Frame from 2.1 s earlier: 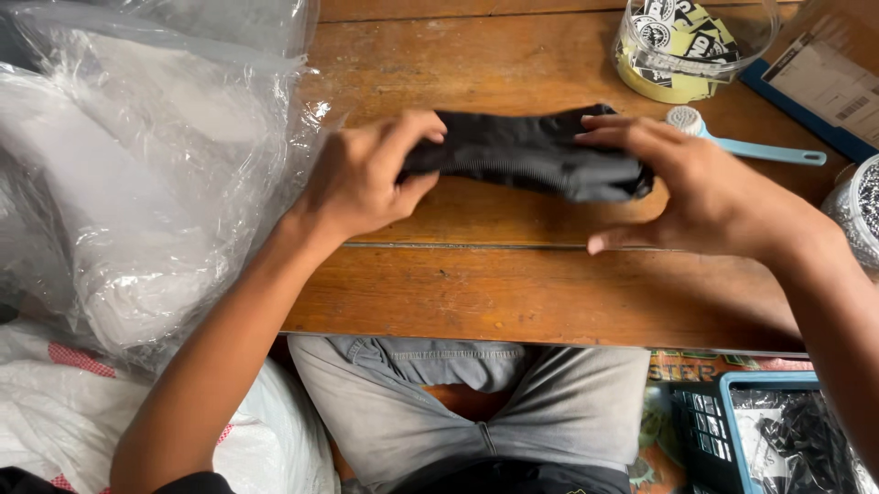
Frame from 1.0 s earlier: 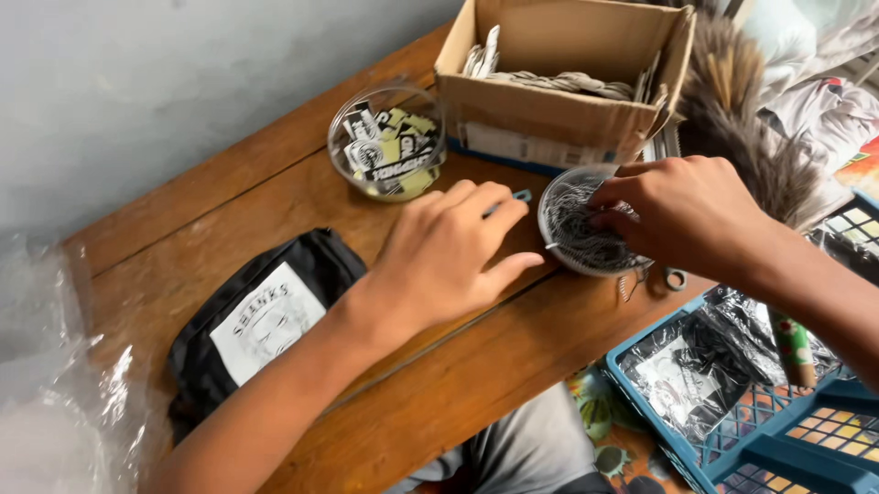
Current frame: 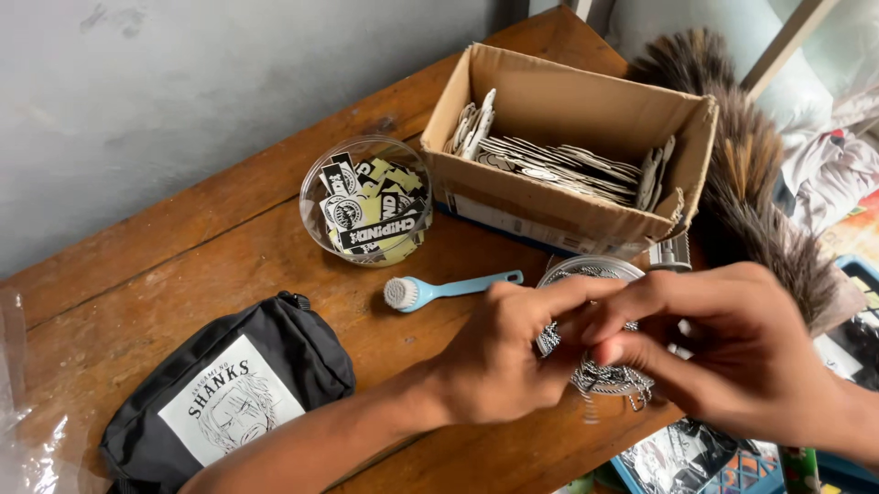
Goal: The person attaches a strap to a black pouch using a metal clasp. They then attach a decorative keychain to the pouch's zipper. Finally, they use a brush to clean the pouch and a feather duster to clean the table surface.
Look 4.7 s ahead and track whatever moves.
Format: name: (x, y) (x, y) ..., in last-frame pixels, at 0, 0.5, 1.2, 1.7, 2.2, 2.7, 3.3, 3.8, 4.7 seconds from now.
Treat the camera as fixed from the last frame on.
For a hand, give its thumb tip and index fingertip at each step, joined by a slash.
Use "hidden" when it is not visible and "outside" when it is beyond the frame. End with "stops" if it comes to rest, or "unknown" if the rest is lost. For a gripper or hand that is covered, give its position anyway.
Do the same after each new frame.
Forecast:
black-and-white tag string: (581, 297) (545, 303) (452, 221) (143, 413) hidden hidden (237, 441) (254, 430) (238, 453)
skull-and-crossbones hang tag: hidden hidden (592, 46) (218, 336) (178, 430) (223, 447) (219, 419) (233, 412) (228, 426)
left hand: (598, 347)/(630, 294) (551, 282)/(558, 313) (510, 260)/(539, 277) (153, 389)/(132, 374) (178, 414)/(183, 428) (191, 466)/(211, 447) (221, 480)/(201, 448) (235, 483)/(210, 449) outside/(215, 455)
right hand: (601, 346)/(598, 349) (506, 132)/(465, 88) (601, 32)/outside (234, 337)/(233, 307) (162, 486)/(124, 485) (298, 425)/(302, 382) (245, 418)/(238, 428) (270, 407)/(261, 420) (244, 425)/(241, 435)

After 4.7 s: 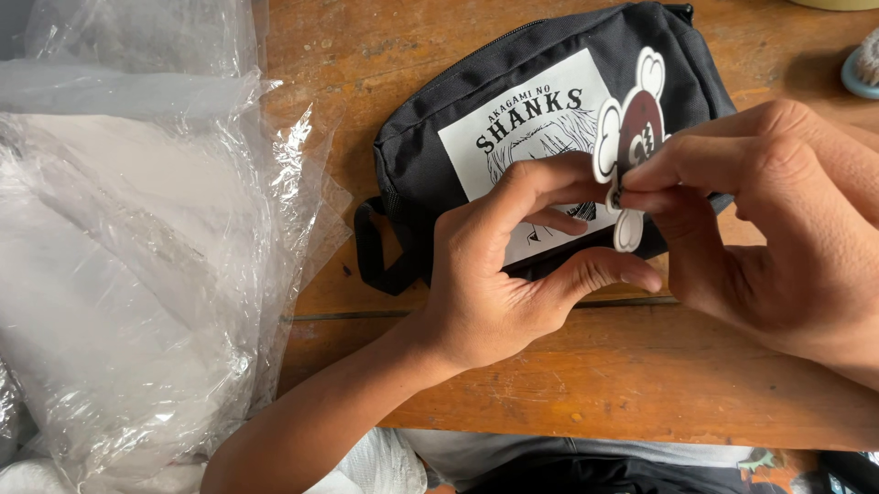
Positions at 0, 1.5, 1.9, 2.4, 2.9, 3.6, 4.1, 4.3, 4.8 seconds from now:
black-and-white tag string: (618, 196) (650, 145) (645, 147) (627, 155) (600, 183) (548, 175) (565, 202) (570, 211) (582, 230)
skull-and-crossbones hang tag: (636, 144) (635, 128) (629, 130) (629, 134) (630, 137) (574, 207) (546, 202) (511, 234) (527, 257)
left hand: (647, 282)/(597, 182) (638, 229)/(611, 141) (642, 232)/(612, 141) (633, 244)/(610, 146) (573, 192)/(584, 176) (507, 181)/(522, 166) (482, 193)/(486, 171) (518, 197)/(519, 184) (545, 169)/(546, 161)
right hand: (650, 155)/(641, 169) (683, 142)/(652, 146) (683, 141)/(685, 120) (663, 135)/(654, 136) (626, 170)/(615, 166) (618, 177)/(665, 145) (605, 233)/(558, 226) (624, 265)/(531, 242) (609, 212)/(582, 181)

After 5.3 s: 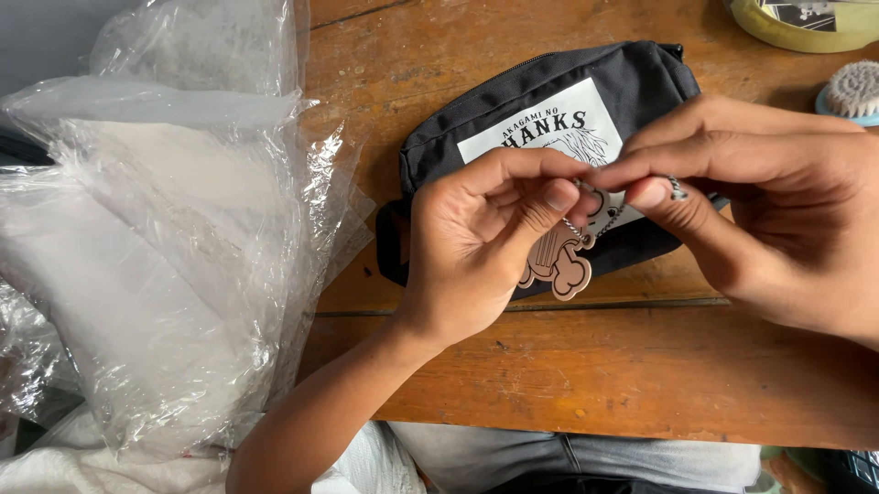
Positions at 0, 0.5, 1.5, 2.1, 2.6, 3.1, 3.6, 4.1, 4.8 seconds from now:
black-and-white tag string: (607, 224) (602, 198) (590, 218) (604, 182) (595, 195) (604, 202) (595, 183) (596, 207) outside
skull-and-crossbones hang tag: (554, 252) (567, 244) (571, 244) (579, 232) (577, 228) (579, 227) (576, 231) (577, 238) (702, 87)
left hand: (570, 195)/(579, 175) (577, 199)/(576, 185) (579, 203)/(561, 130) (591, 201)/(593, 178) (580, 192)/(584, 200) (582, 189)/(587, 205) (580, 191)/(582, 203) (584, 190)/(590, 194) (493, 139)/(447, 117)
right hand: (623, 184)/(595, 165) (605, 205)/(599, 200) (591, 221)/(583, 161) (604, 182)/(612, 182) (601, 201)/(601, 201) (611, 193)/(609, 195) (614, 203)/(607, 194) (597, 213)/(612, 202) outside

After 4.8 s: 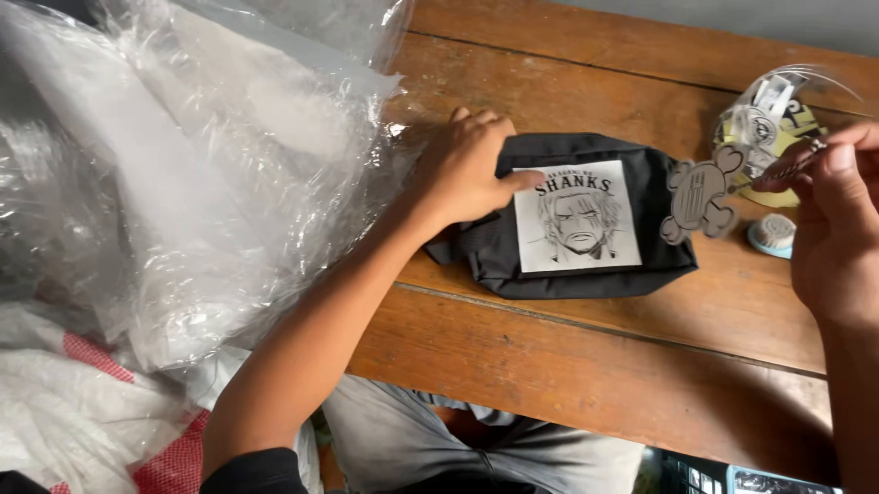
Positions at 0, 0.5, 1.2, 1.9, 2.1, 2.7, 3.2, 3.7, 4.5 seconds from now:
black zippered pouch with white Shanks patch: (570, 215) (633, 154) (669, 194) (667, 164) (691, 165) (703, 164) (691, 187) (533, 259) (545, 256)
black-and-white tag string: (790, 162) (835, 147) (734, 241) (741, 202) (743, 193) (743, 209) hidden hidden (644, 231)
skull-and-crossbones hang tag: (700, 196) (762, 211) (854, 274) (699, 265) (733, 249) (760, 250) (726, 263) (696, 321) (686, 301)
left hand: (546, 179)/(509, 149) (564, 118)/(579, 134) (622, 203)/(607, 168) (653, 260)/(653, 202) (643, 272)/(648, 182) (611, 177)/(598, 183) (611, 179)/(610, 188) (610, 243)/(607, 217) (606, 220)/(633, 198)
right hand: (838, 147)/(825, 145) (862, 144)/(859, 142) (751, 237)/(757, 244) (695, 209)/(689, 203) (756, 186)/(744, 181) (748, 191)/(732, 196) (730, 227)/(694, 231) (673, 285)/(642, 265) (648, 242)/(639, 204)

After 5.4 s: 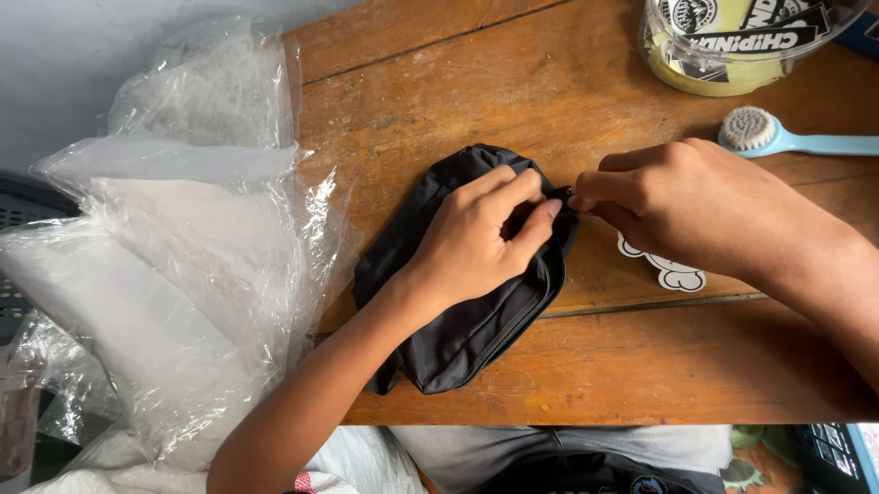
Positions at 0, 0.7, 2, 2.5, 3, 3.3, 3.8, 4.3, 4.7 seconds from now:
black-and-white tag string: (573, 202) hidden hidden hidden (563, 178) (558, 181) (558, 182) (551, 181) (551, 181)
skull-and-crossbones hang tag: (665, 257) (662, 243) (640, 242) (625, 242) (624, 228) (621, 228) (604, 211) (601, 213) (595, 215)
left hand: (546, 206)/(532, 215) (551, 213)/(548, 202) (559, 199)/(552, 196) (542, 191)/(541, 190) (538, 185)/(536, 193) stops
right hand: (594, 198)/(591, 206) (605, 200)/(578, 178) (594, 194)/(587, 195) (578, 190)/(565, 176) (582, 185)/(574, 163) (577, 191)/(563, 172) (592, 176)/(580, 167) (570, 187)/(560, 177) (572, 187)/(570, 175)

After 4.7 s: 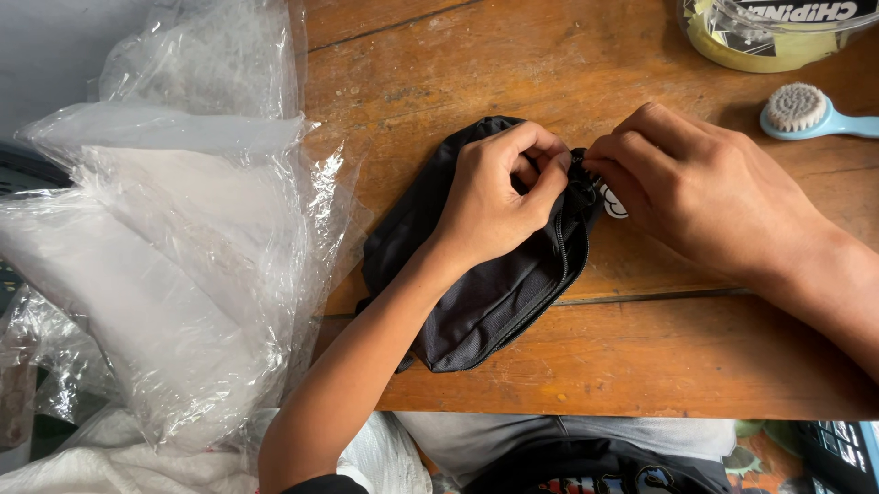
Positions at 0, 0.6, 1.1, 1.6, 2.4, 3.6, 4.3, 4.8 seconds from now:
black zippered pouch with white Shanks patch: (478, 247) (477, 246) (476, 247) (484, 257) (487, 250) (489, 255) stops
skull-and-crossbones hang tag: (625, 196) (621, 201) (612, 211) (617, 210) (616, 203) (625, 202) (619, 215) (617, 211)
left hand: (563, 162)/(566, 167) (567, 161)/(567, 171) (563, 167)/(574, 174) (575, 177)/(583, 176) (574, 165)/(570, 171) (580, 162)/(575, 171) (578, 164)/(580, 170) (580, 166)/(589, 166)
right hand: (601, 166)/(600, 153) (591, 169)/(594, 154) (591, 172)/(585, 156) (598, 168)/(602, 159) (614, 162)/(609, 160) (607, 166)/(600, 148) (605, 163)/(614, 160) (619, 165)/(598, 162)

